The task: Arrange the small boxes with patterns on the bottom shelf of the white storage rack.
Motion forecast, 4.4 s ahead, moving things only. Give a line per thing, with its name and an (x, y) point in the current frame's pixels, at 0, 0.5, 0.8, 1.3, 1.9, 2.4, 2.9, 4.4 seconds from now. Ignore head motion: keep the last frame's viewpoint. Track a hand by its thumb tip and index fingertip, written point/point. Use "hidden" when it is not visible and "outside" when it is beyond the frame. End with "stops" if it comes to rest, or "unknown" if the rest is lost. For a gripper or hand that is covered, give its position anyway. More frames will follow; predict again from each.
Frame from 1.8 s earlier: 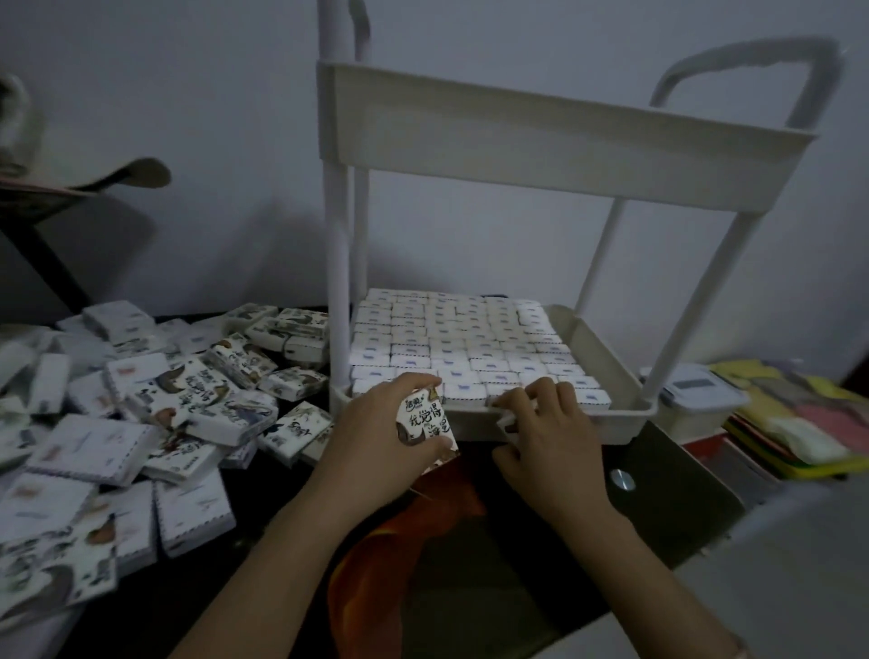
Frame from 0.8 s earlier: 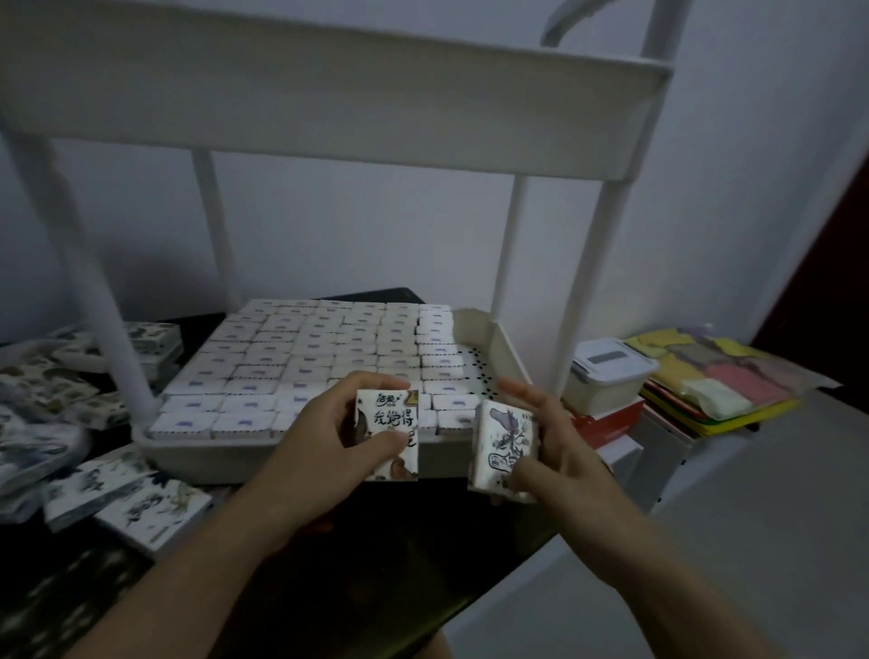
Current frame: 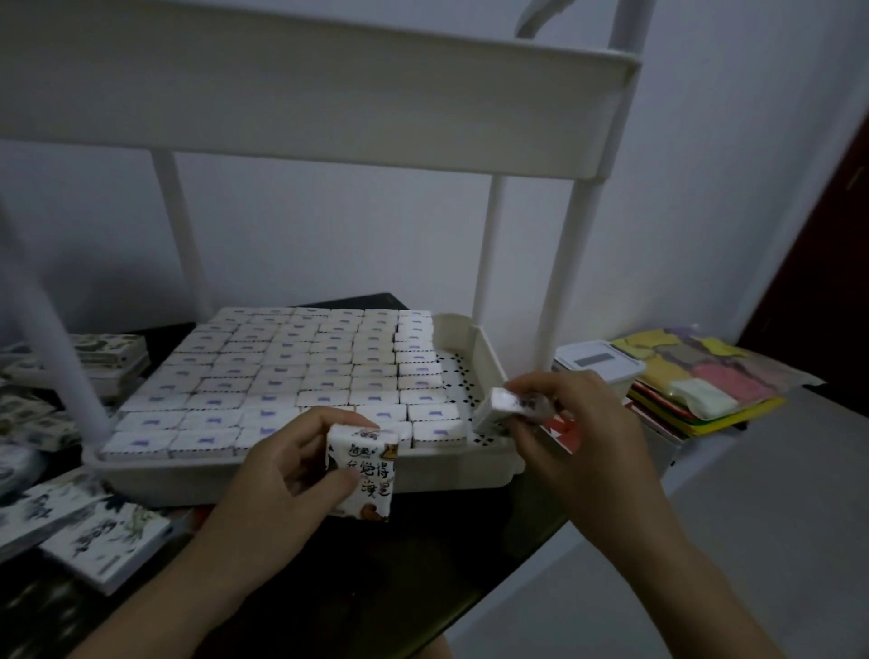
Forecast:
small box with black lettering and brown picture: (363, 472) (397, 421) (434, 388) (494, 388) (467, 414) (486, 417) stops
small box with purple-grey drawing: (513, 412) (501, 410) (492, 428) (485, 435) stops
small white box with ink drawing: (41, 511) (41, 511) (41, 511) (41, 511) (41, 511) (41, 511) (42, 533) (303, 517)
small box with dark leaf pattern: (106, 541) (106, 541) (106, 541) (106, 541) (106, 541) (106, 541) (218, 547) (486, 484)
left hand: (362, 468)/(378, 434) (411, 434)/(415, 403) (436, 394)/(452, 360) (495, 389)/(497, 360) (453, 403)/(475, 386) outside/(17, 499) outside (351, 538)/(342, 473)
right hand: (507, 426)/(506, 384) (499, 414)/(487, 381) (486, 445)/(480, 407) (494, 460)/(494, 439) (458, 418)/(457, 396) (90, 542)/(105, 517) (150, 603)/(134, 545) (422, 513)/(421, 445)

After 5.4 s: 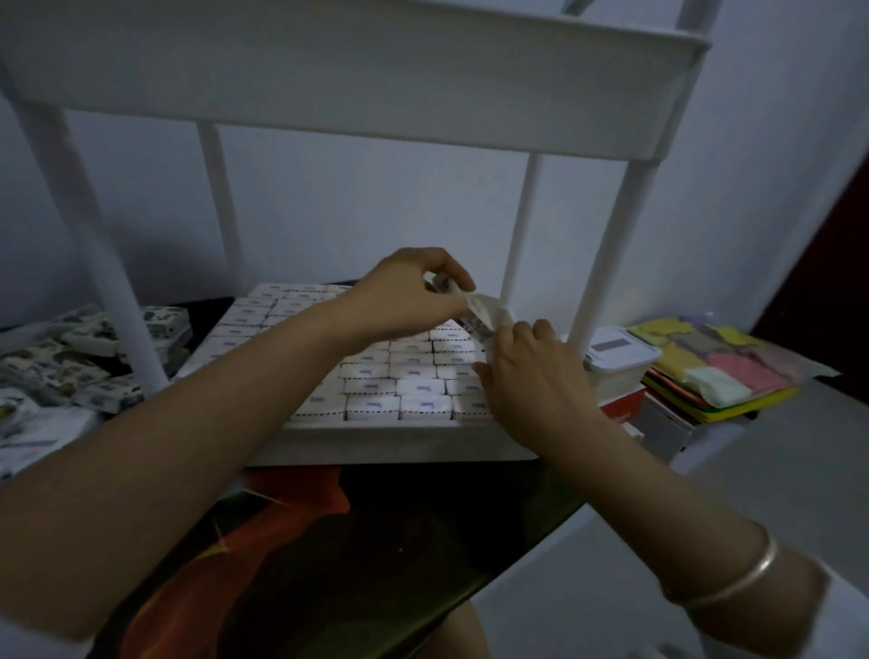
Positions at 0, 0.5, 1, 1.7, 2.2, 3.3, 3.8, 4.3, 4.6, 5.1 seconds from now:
small white box with ink drawing: (464, 307) (507, 314) (504, 355) (498, 364) stops
small box with brown cartoon pattern: outside outside outside outside outside (241, 433) (403, 379) (428, 314) (444, 289) (493, 308)
small box with blue-grey cartoon: (51, 465) (51, 465) (51, 465) (51, 465) (42, 485) (339, 430) (498, 354) (474, 285) (501, 345) hidden
left hand: (469, 296)/(478, 287) (516, 316)/(502, 256) (506, 356)/(509, 323) (209, 396)/(245, 400) outside (270, 458)/(248, 399) (431, 409)/(427, 348) (457, 302)/(423, 276) (425, 257)/(432, 256) (481, 295)/(489, 287)
right hand: (470, 349)/(495, 324) (487, 367)/(492, 358) (483, 417)/(487, 364) (275, 421)/(260, 410) (78, 484)/(70, 439) (335, 456)/(325, 412) (490, 342)/(493, 288) (465, 290)/(495, 265) (484, 339)/(518, 323) (513, 340)/(510, 342)

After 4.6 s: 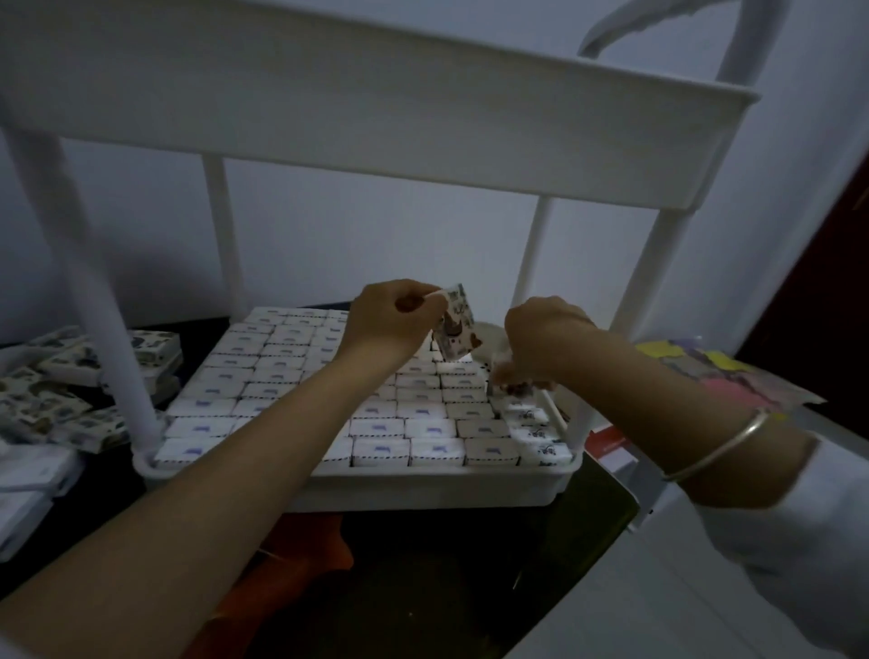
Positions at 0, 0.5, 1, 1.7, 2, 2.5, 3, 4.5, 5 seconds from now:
small box with brown cartoon pattern: (455, 322) (502, 340) hidden hidden hidden hidden (455, 408) hidden hidden
small box with blue-grey cartoon: (516, 385) hidden hidden hidden hidden hidden (465, 420) hidden hidden
small box with blue picture and lettering: hidden hidden hidden hidden outside outside (187, 457) (424, 333) (494, 330)
small box with dark illustrated pattern: hidden hidden hidden (24, 406) (24, 406) outside (237, 480) (489, 355) hidden
left hand: (437, 289)/(443, 287) (490, 327)/(498, 318) (482, 361)/(485, 359) outside outside outside (150, 439)/(192, 444) (425, 332)/(421, 308) (493, 329)/(495, 309)
right hand: (495, 374)/(532, 359) (524, 376)/(521, 377) (508, 341)/(474, 325) (69, 488)/(37, 479) (69, 430)/(66, 388) (34, 439)/outside (239, 489)/(197, 443) (503, 361)/(487, 342) (496, 364)/(492, 352)

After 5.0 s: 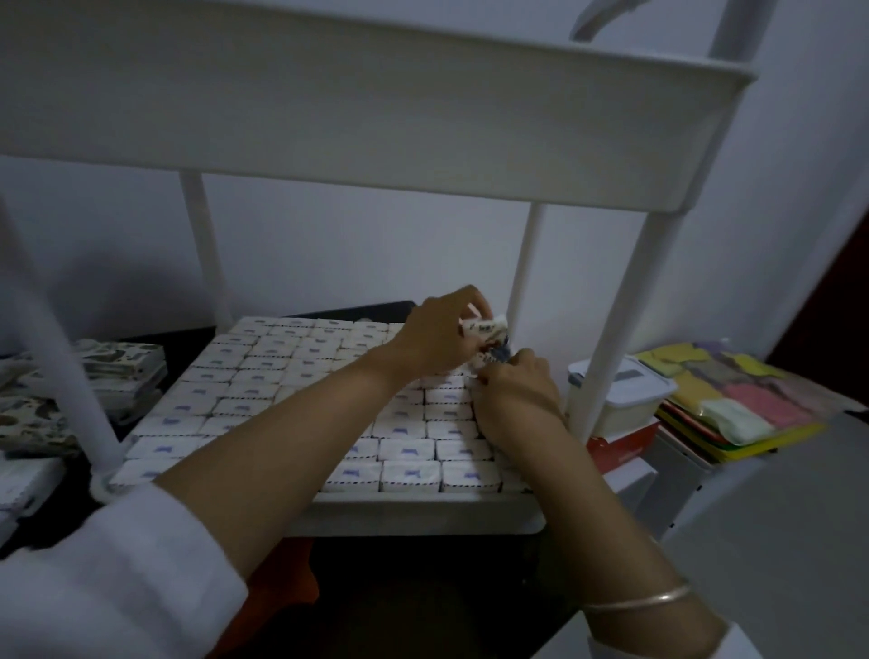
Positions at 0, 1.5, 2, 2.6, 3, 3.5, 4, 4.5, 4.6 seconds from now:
small box with brown animal picture: outside outside outside outside (232, 484) (434, 397) (475, 327) hidden hidden
small box with dark star pattern: hidden hidden outside outside (164, 452) (371, 400) (372, 416) (410, 326) (432, 314)
left hand: (485, 339)/(487, 317) outside outside outside (172, 499)/(125, 397) (402, 432)/(365, 329) (371, 398)/(386, 348) (402, 324)/(404, 300) (428, 314)/(424, 289)
right hand: (487, 376)/(485, 362) outside outside outside (266, 491)/(218, 432) (427, 377)/(419, 340) (479, 301)/(479, 287) (481, 354)/(475, 349) (481, 357)/(478, 355)

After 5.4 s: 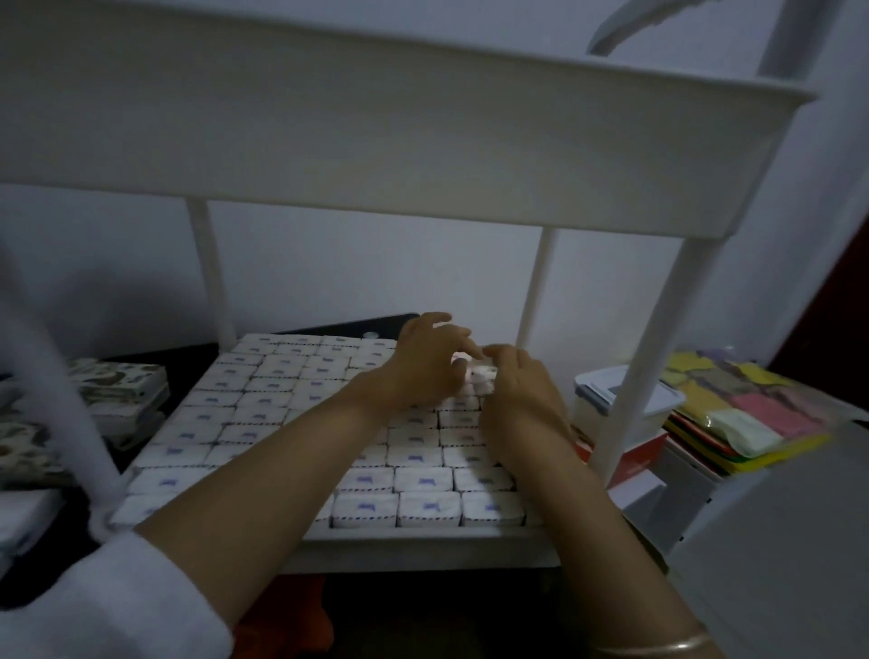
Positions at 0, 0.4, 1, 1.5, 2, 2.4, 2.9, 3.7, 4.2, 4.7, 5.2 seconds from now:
small box with black script and sketch: hidden hidden hidden hidden hidden hidden outside (371, 417) (375, 395) (408, 349) (479, 320)
small box with dark flower pattern: outside outside outside outside outside outside (39, 521) (473, 397) (509, 331) (485, 361) hidden
left hand: (465, 362)/(476, 363) (132, 452)/(184, 469) unknown
right hand: (491, 386)/(485, 346) (167, 417)/(216, 457) outside outside outside unknown

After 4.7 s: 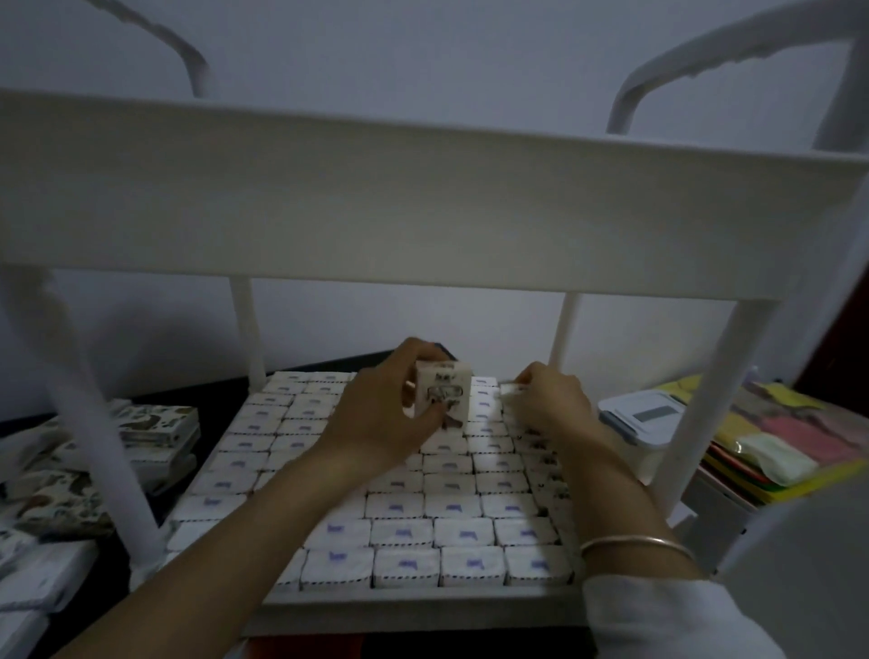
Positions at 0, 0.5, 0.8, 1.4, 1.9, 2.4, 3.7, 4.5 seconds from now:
small box with black script and sketch: (443, 391) (507, 355) (515, 377) hidden hidden hidden hidden hidden
small box with blue cartoon figure: hidden hidden hidden hidden hidden outside (245, 563) (476, 347)
left hand: (446, 404)/(449, 366) (502, 347)/(498, 335) (515, 370)/(512, 351) (391, 391)/(412, 403) outside outside (216, 501)/(249, 520) (479, 335)/(463, 341)
right hand: (522, 390)/(519, 381) (524, 398)/(518, 393) (544, 398)/(540, 387) (408, 389)/(412, 389) outside (123, 452)/(151, 378) (378, 516)/(312, 488) (476, 390)/(502, 381)

